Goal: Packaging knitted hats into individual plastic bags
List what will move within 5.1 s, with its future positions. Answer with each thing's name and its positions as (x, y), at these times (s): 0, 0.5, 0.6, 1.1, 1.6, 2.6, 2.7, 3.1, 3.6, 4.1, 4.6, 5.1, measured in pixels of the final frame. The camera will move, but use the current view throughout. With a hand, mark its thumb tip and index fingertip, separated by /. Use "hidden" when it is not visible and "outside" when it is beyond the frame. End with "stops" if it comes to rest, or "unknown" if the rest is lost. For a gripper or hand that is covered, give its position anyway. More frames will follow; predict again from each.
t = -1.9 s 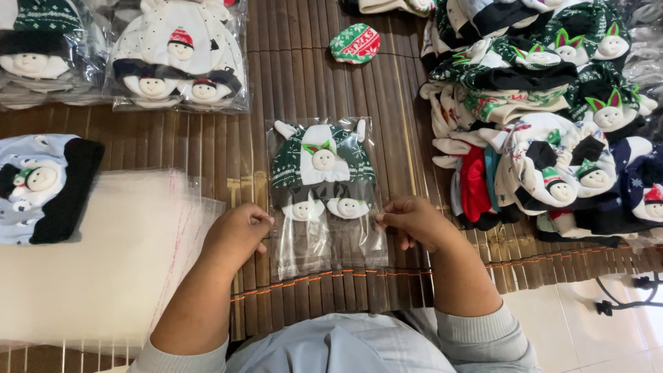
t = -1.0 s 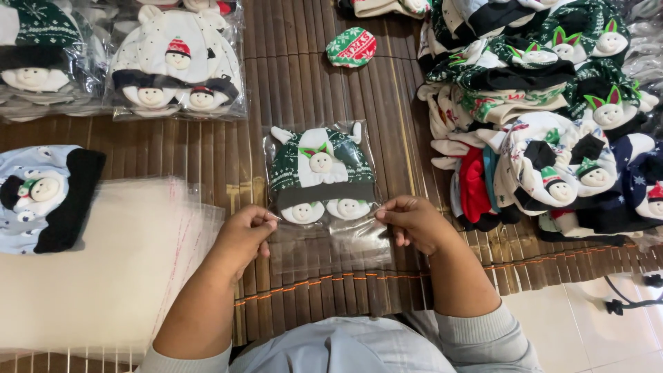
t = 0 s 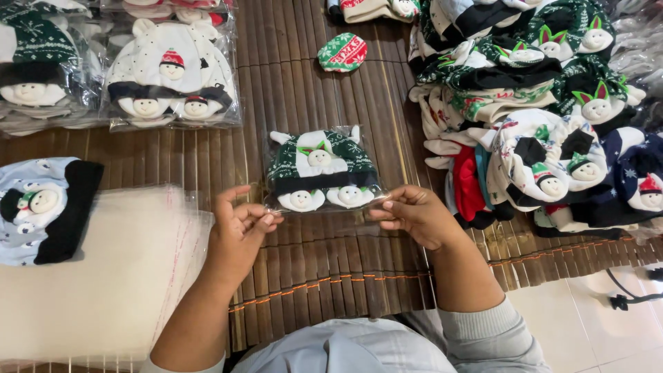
left hand: (267, 218)/(244, 188) (273, 221)/(270, 196) (274, 217)/(276, 188) (271, 207)/(270, 187) (276, 198)/(264, 183) (330, 154)/(323, 122) (330, 155)/(322, 124) (327, 154)/(319, 130) (327, 153)/(318, 129) (327, 154)/(318, 128) (328, 155)/(318, 126) (332, 155)/(311, 121)
right hand: (387, 204)/(384, 200) (382, 206)/(383, 202) (382, 207)/(383, 203) (380, 198)/(380, 195) (381, 194)/(381, 195) (334, 158)/(337, 128) stops

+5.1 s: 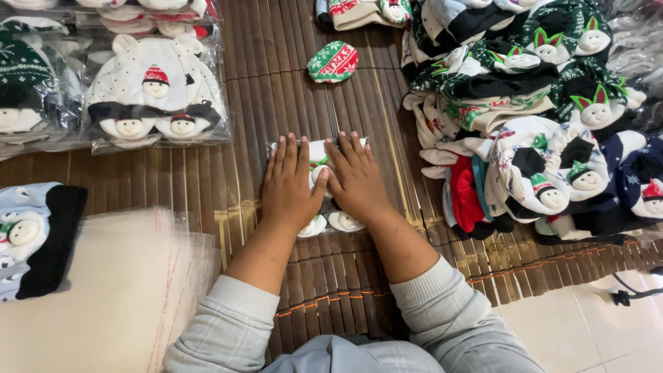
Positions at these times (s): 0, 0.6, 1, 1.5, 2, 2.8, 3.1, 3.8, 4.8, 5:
green snowflake hat set in clear bag: (320, 183) (321, 185) (319, 196) (320, 202) (320, 206) (279, 189) (184, 83) (160, 82) (145, 73) (145, 72)
left hand: (327, 173)/(305, 138) (325, 172)/(300, 143) (255, 163)/(258, 147) (273, 222)/(265, 230) (280, 209)/(287, 209) (243, 198)/(241, 186) (124, 87)/(130, 78) (216, 151)/(204, 101) (179, 137)/(180, 79) (188, 140)/(184, 78)
right hand: (327, 174)/(328, 142) (327, 174)/(330, 142) (318, 186)/(330, 138) (321, 251)/(306, 203) (319, 265)/(305, 228) (336, 256)/(336, 207) (325, 251)/(328, 207) stops

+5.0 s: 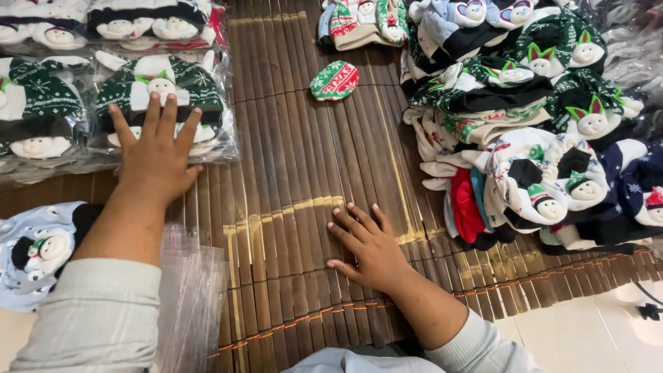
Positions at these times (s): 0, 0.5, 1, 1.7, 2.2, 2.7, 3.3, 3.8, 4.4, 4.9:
red, green and white eared hat: (365, 19) (365, 19) (365, 19) (365, 19) (365, 19) (367, 16) outside (306, 112) (329, 181) (318, 189)
red and green Christmas bootie: (335, 81) (335, 81) (335, 81) (356, 20) (363, 17) (359, 16) outside (300, 110) (322, 193) (303, 203)
red and green Christmas bootie: (392, 20) (392, 20) (392, 20) (392, 20) (392, 20) (394, 7) outside (334, 102) (361, 193) (350, 200)
left hand: (200, 165)/(196, 109) (320, 201)/(305, 160) (327, 203)/(307, 168) (327, 205)/(305, 168) (326, 207)/(306, 170) (327, 207)/(307, 171) (327, 205)/(306, 166) (326, 199)/(301, 167) (299, 193)/(302, 187) (330, 248)/(322, 203)
right hand: (330, 262)/(331, 222) (332, 260)/(329, 227) (344, 150)/(339, 120) (362, 31)/(376, 12) (372, 76)/(357, 24) (375, 41)/(360, 23) (366, 14)/outside (313, 146)/(302, 115) (327, 224)/(317, 200) (354, 242)/(335, 209)

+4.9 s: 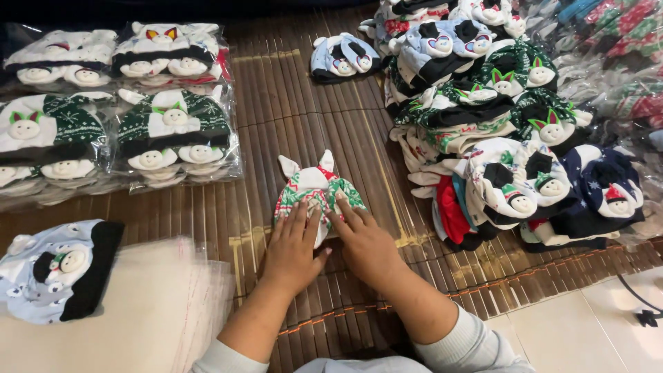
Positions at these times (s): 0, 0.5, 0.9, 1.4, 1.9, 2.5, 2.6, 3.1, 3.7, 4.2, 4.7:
red and green Christmas bootie: (301, 206) (240, 198) (256, 206) (256, 202) (258, 209) stops
red and green Christmas bootie: (344, 201) (364, 193) (365, 192) (366, 193) (366, 193) (367, 189) (369, 185) (332, 216) (347, 222) (342, 226) (348, 231)
left hand: (327, 251)/(318, 207) (248, 212)/(229, 187) (273, 240)/(263, 207) (273, 231)/(266, 209) (302, 241)/(310, 211) (310, 226)/(316, 208) (310, 218)/(315, 204) (301, 217)/(312, 199) (325, 214)/(331, 201) (325, 219)/(330, 205) (327, 226)/(334, 206)
right hand: (348, 243)/(330, 212) (382, 201)/(379, 184) (364, 225)/(355, 203) (328, 243)/(316, 220) (336, 242)/(322, 219) (373, 220)/(360, 195) (375, 205)/(366, 187) (342, 246)/(329, 231) (338, 242)/(329, 228) (346, 238)/(337, 224) (356, 237)/(352, 225)

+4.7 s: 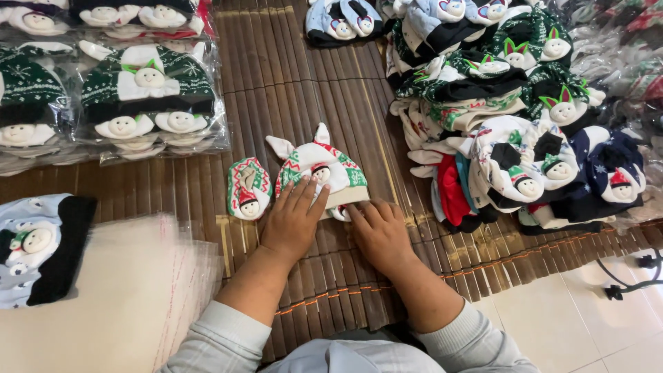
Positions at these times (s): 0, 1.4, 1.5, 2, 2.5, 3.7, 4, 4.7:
red, green and white eared hat: (321, 177) (312, 192) (309, 174) (316, 173) stops
red and green Christmas bootie: (249, 189) (297, 169) (338, 157) (342, 183) (343, 183) (301, 213) (303, 210) (306, 217)
left hand: (322, 205)/(329, 185) (317, 208)/(315, 200) (317, 207)/(325, 183) (311, 205)/(316, 184) (298, 210)/(296, 201) (292, 202)/(292, 191) (293, 207)/(297, 196) (290, 212)/(293, 201)
right hand: (352, 218)/(348, 205) (322, 164)/(311, 147) (361, 160)/(354, 144) (337, 215)/(328, 191) (341, 210)/(331, 189) (305, 225)/(297, 202) (305, 220)/(295, 205) (311, 235)/(310, 220)

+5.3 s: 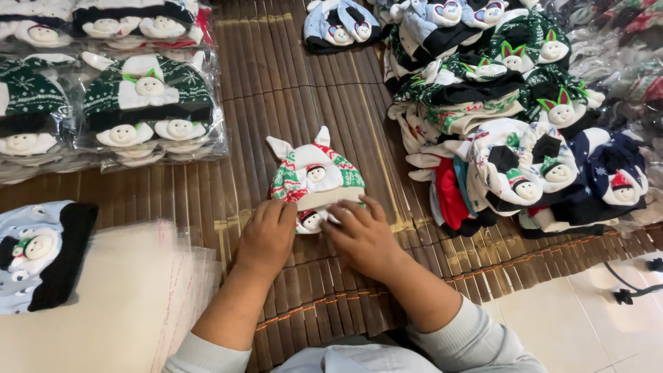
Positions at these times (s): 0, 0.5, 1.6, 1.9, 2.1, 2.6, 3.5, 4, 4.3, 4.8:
red, green and white eared hat: (316, 178) (317, 178) (318, 177) (315, 175) (316, 175) (313, 175) (316, 176) (310, 178) (310, 180) (302, 184)
red and green Christmas bootie: (342, 211) (354, 211) (340, 208) (336, 207) (336, 208) (335, 208) (338, 211) (333, 216) (330, 218) (326, 221)
left hand: (292, 214)/(295, 204) (296, 217)/(295, 216) (295, 215)/(301, 216) (301, 215)/(302, 213) (301, 215)/(302, 212) (300, 210)/(300, 207) (298, 208)/(301, 208) (310, 184)/(303, 156) (310, 188)/(302, 158) (272, 220)/(258, 186)
right hand: (327, 231)/(320, 223) (303, 229)/(300, 223) (316, 220)/(311, 212) (338, 210)/(328, 199) (341, 207)/(336, 197) (341, 208)/(339, 197) (347, 207)/(343, 200) (315, 185)/(310, 155) stops

